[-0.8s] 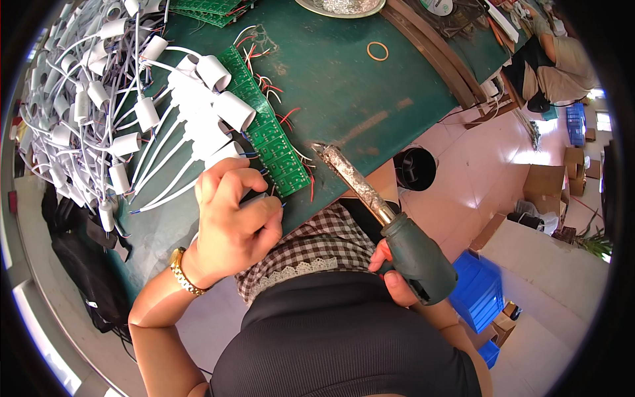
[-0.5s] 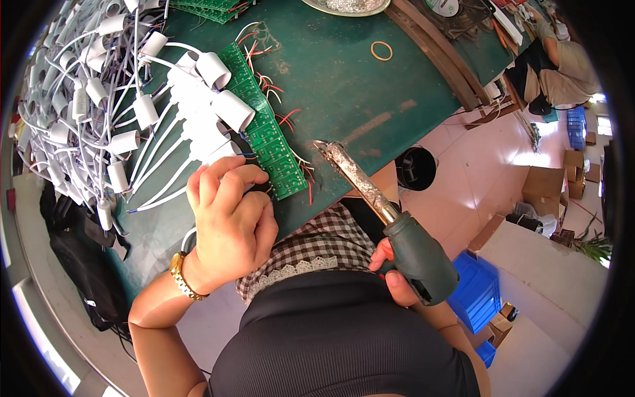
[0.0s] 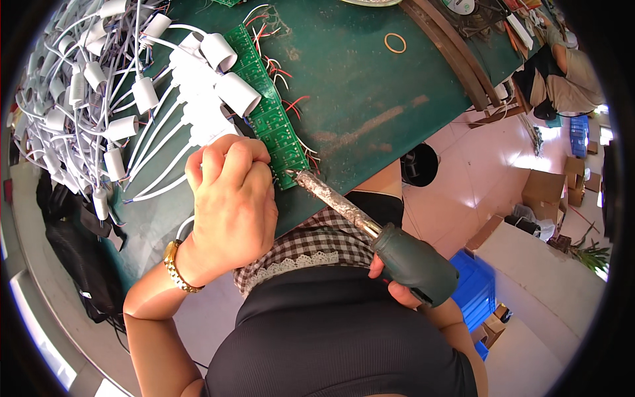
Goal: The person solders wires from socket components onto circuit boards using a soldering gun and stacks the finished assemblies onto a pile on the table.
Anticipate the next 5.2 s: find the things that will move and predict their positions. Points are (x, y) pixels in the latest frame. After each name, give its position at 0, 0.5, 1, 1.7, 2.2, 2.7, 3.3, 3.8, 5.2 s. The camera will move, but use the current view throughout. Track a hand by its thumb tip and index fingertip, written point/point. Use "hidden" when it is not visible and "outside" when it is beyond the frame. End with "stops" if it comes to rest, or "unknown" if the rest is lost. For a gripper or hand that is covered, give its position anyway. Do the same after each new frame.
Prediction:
green soldering gun: (397, 250) (392, 251) (403, 249) (391, 245) (418, 243) (429, 226) (432, 209) (440, 207) (495, 195)
green circuit board strip with white sockets: (266, 109) (266, 109) (266, 109) (266, 109) (266, 109) (266, 109) (266, 109) (226, 161) hidden
left hand: (260, 190)/(262, 180) (258, 188)/(262, 176) (261, 188)/(264, 179) (257, 185)/(260, 185) (259, 183)/(262, 183) (260, 185)/(261, 186) (236, 32)/(251, 9) (159, 135)/(167, 105) unknown
right hand: (384, 289)/(376, 253) (373, 282)/(370, 261) (384, 282)/(375, 264) (370, 288)/(364, 270) (382, 285)/(376, 256) (401, 271)/(389, 231) (417, 257)/(410, 218) (430, 239)/(426, 207) (501, 197)/(496, 183)

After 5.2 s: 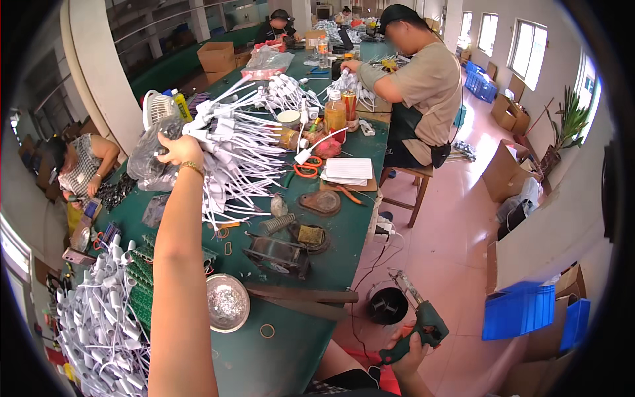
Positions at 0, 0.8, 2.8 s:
green soldering gun: (425, 318) (432, 312) (333, 281)
left hand: (177, 139)/(156, 138) (245, 145)/(242, 131) outside
right hand: (415, 332)/(409, 323) (426, 326)/(415, 321) (171, 249)/(183, 229)

